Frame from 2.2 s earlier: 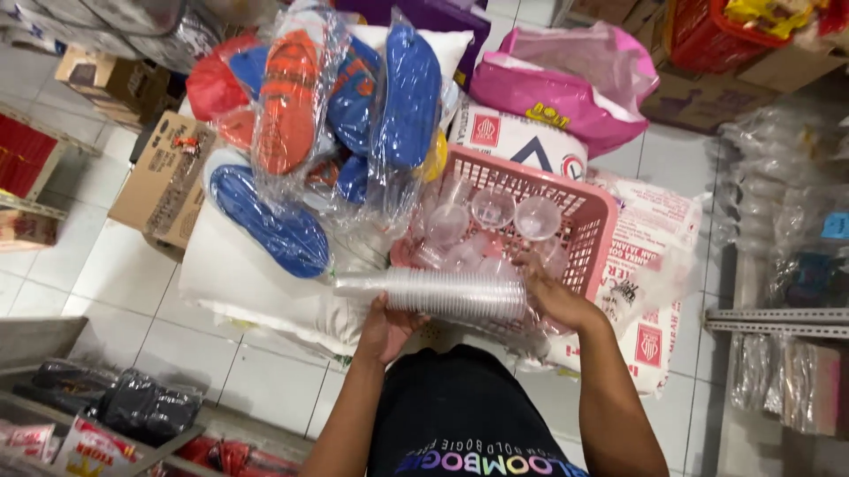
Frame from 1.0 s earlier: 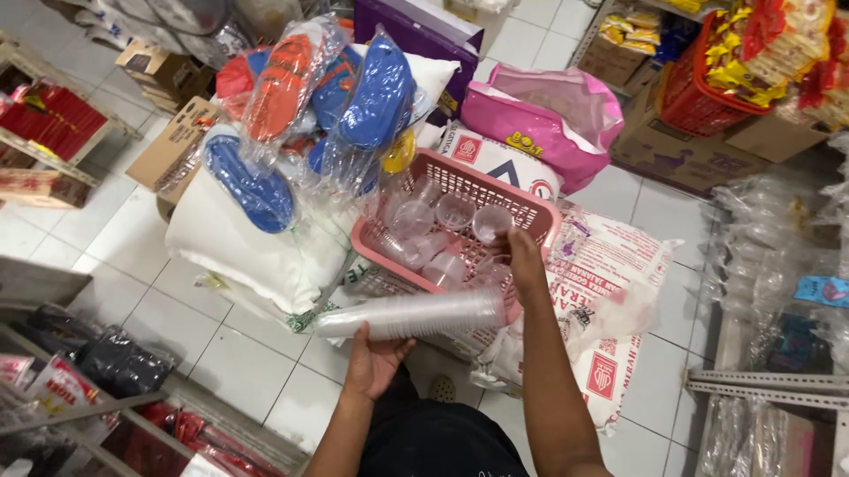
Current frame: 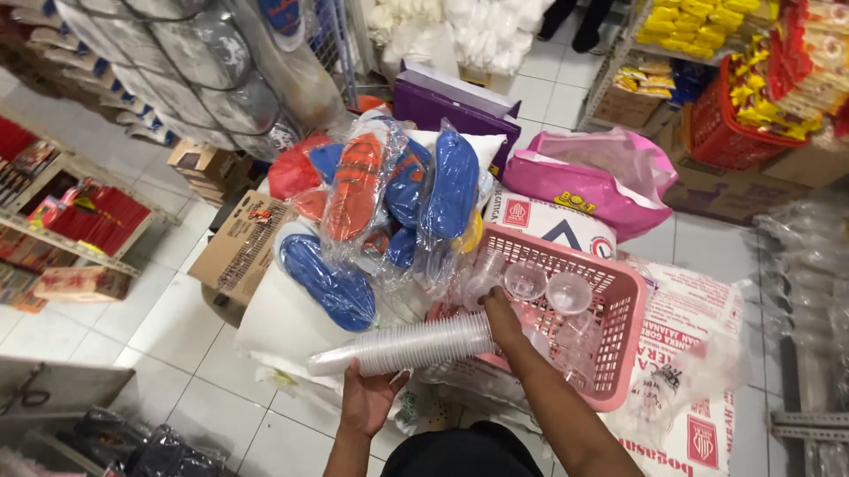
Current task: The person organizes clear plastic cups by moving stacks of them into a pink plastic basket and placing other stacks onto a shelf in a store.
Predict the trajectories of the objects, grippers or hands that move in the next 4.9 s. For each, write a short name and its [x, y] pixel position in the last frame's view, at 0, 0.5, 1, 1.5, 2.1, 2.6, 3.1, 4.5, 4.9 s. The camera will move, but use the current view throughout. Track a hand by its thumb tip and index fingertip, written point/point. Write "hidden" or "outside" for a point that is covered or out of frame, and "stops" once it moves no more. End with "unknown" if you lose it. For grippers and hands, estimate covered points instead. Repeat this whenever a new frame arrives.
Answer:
long stack of clear plastic cups: [402, 344] [406, 342] [456, 360] [504, 415] [404, 360] [379, 338] [418, 349] [540, 454] [467, 423]
left hand: [351, 360]/[379, 340] [355, 356]/[386, 337] [411, 374]/[436, 352] [481, 447]/[481, 404] [356, 384]/[384, 343] [331, 353]/[359, 323] [368, 364]/[401, 337] [499, 463]/[518, 435] [420, 441]/[444, 404]
right hand: [482, 304]/[480, 301] [566, 315]/[557, 317] [555, 366]/[551, 343] [614, 400]/[581, 414] [516, 277]/[514, 260] [494, 246]/[499, 251] [549, 301]/[554, 292] [634, 475]/outside [565, 427]/[557, 433]

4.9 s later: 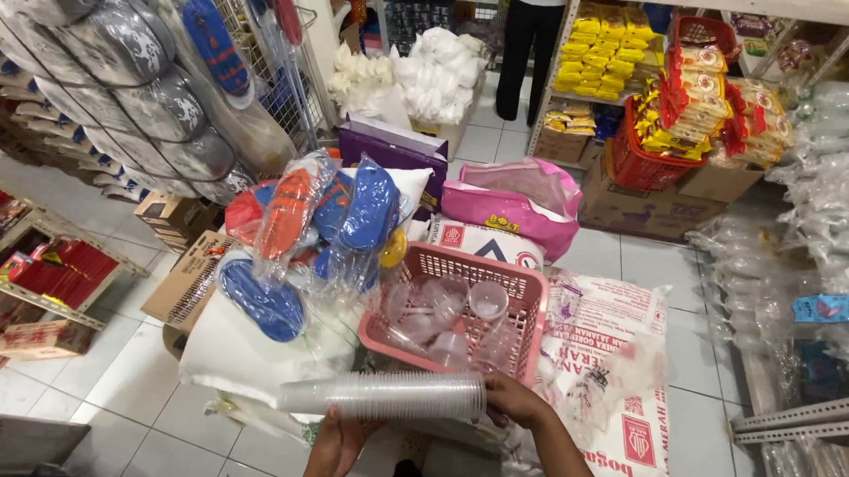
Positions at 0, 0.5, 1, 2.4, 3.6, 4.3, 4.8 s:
long stack of clear plastic cups: [382, 395] [335, 351] [340, 347] [331, 377] [369, 404] [344, 380] [379, 366]
clear plastic cup: hidden hidden hidden [412, 326] [493, 366] [524, 373] [462, 383]
left hand: [331, 406]/[364, 382] [283, 368]/[314, 348] [286, 356]/[321, 339] [276, 394]/[308, 369] [308, 414]/[352, 388] [283, 403]/[322, 376] [320, 364]/[359, 360]
right hand: [473, 395]/[469, 403] [428, 314]/[435, 287] [422, 297]/[426, 289] [414, 331]/[423, 316] [502, 364]/[508, 348] [527, 387]/[540, 360] [475, 379]/[472, 359]

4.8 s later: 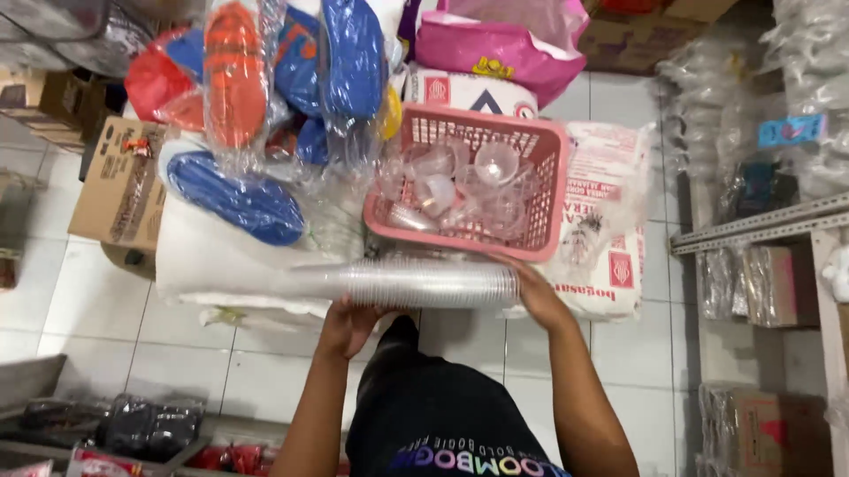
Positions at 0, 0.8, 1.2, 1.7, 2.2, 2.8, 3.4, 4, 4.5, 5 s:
long stack of clear plastic cups: [405, 282] [378, 250] [429, 264] [480, 316] [418, 310] [344, 254] [373, 240] [323, 259] [345, 255] [417, 255]
clear plastic cup: [488, 216] [501, 194] [549, 209] [570, 278] hidden hidden hidden hidden hidden hidden
clear plastic cup: hidden hidden hidden [489, 218] [459, 219] [458, 181] [473, 216] hidden hidden hidden
left hand: [344, 296]/[382, 281] [329, 280]/[351, 251] [388, 307]/[398, 269] [470, 352]/[467, 312] [389, 356]/[383, 316] [297, 285]/[308, 252] [311, 262]/[340, 242] [246, 293]/[284, 259] [269, 288]/[300, 255] [347, 276]/[375, 251]
right hand: [508, 275]/[498, 255] [506, 212]/[521, 184] [569, 214]/[562, 184] [560, 245]/[538, 266] [472, 213]/[472, 204] [476, 188]/[484, 185] [486, 231]/[479, 197] [370, 187]/[346, 191] [398, 196]/[377, 193] [492, 217]/[471, 204]

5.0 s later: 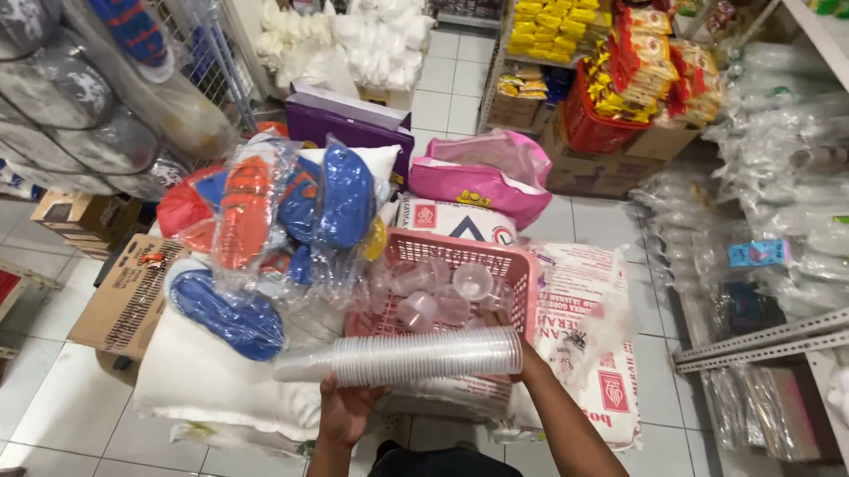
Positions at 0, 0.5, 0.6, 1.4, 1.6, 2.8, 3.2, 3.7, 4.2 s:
long stack of clear plastic cups: [398, 356] [452, 366] [456, 374] [479, 385] [489, 388] [348, 326] [321, 301] [319, 295] [287, 297]
clear plastic cup: hidden [503, 335] [507, 339] [620, 349] [645, 386] [470, 311] hidden hidden hidden
left hand: [328, 374]/[360, 350] [388, 386]/[412, 358] [395, 394]/[414, 365] [424, 420]/[435, 379] [427, 409]/[444, 377] [290, 353]/[319, 313] [238, 329]/[281, 300] [236, 322]/[278, 299] [205, 334]/[250, 304]
right hand: [470, 323]/[454, 309] [499, 337]/[491, 308] [502, 339]/[497, 306] [640, 366]/[641, 329] [672, 408]/[655, 357] [492, 304]/[462, 315] [463, 277]/[454, 270] [414, 333]/[422, 320] [463, 319]/[461, 310]

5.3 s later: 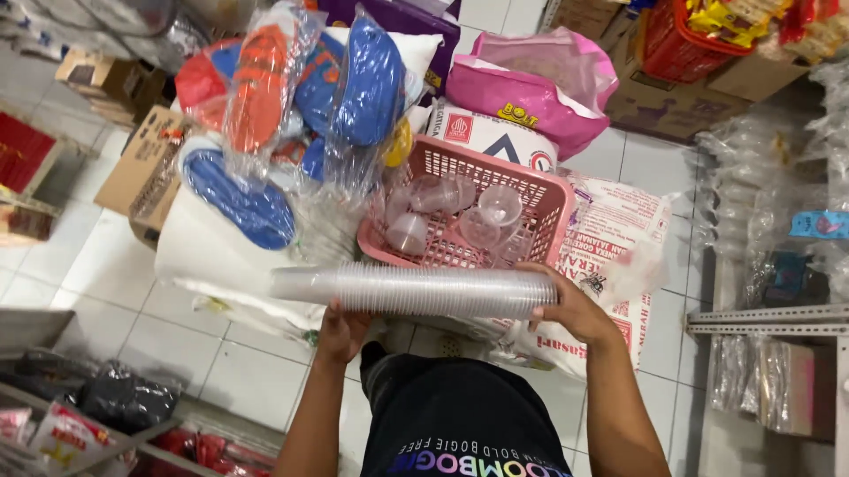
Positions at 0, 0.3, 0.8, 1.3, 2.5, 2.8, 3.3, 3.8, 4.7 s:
long stack of clear plastic cups: [414, 289] [374, 310] [311, 287] [284, 247] [395, 238] [412, 267] [422, 302] [340, 256] outside
clear plastic cup: [454, 193] [454, 193] [454, 193] [452, 190] [573, 268] [579, 292] [524, 309] hidden hidden
left hand: [332, 299]/[367, 275] [311, 347]/[327, 298] [238, 333]/[273, 292] [209, 275]/[248, 243] [320, 246]/[350, 227] [333, 267]/[366, 249] [351, 297]/[380, 289] [263, 240]/[276, 196] [556, 377]/[558, 387]
right hand: [534, 316]/[520, 270] [516, 264]/[482, 280] [425, 205]/[426, 194] [428, 204]/[437, 179] [589, 279]/[609, 245] [612, 293]/[609, 270] [542, 294]/[536, 285] [476, 321]/[474, 290] [582, 468]/[536, 415]

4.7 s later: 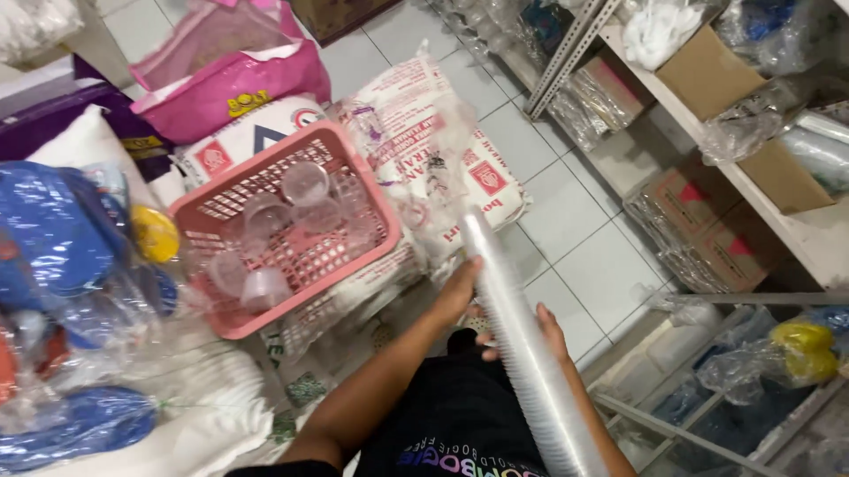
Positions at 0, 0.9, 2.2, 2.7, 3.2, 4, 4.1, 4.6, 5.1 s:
long stack of clear plastic cups: [527, 347] [609, 255] [611, 116] [630, 126] [649, 134] [562, 139] [545, 145] [609, 56] [616, 46]
clear plastic bag: [440, 179] [440, 179] [446, 127] [519, 76] [537, 80] [592, 135] [576, 146] [586, 74] [592, 58]
left hand: [477, 259]/[490, 260] [456, 224]/[438, 213] [421, 155]/[409, 147] [541, 114]/[528, 108] [530, 101]/[518, 103] [661, 93]/[649, 94] [630, 88]/[619, 86] [629, 8]/[620, 4] outside
right hand: [542, 302]/[488, 299] [589, 199]/[549, 209] [559, 83]/[531, 113] [563, 99]/[540, 131] [584, 114]/[562, 146] [555, 79]/[539, 86] [551, 88]/[537, 96] [604, 55]/[593, 58] [616, 53]/[606, 47]

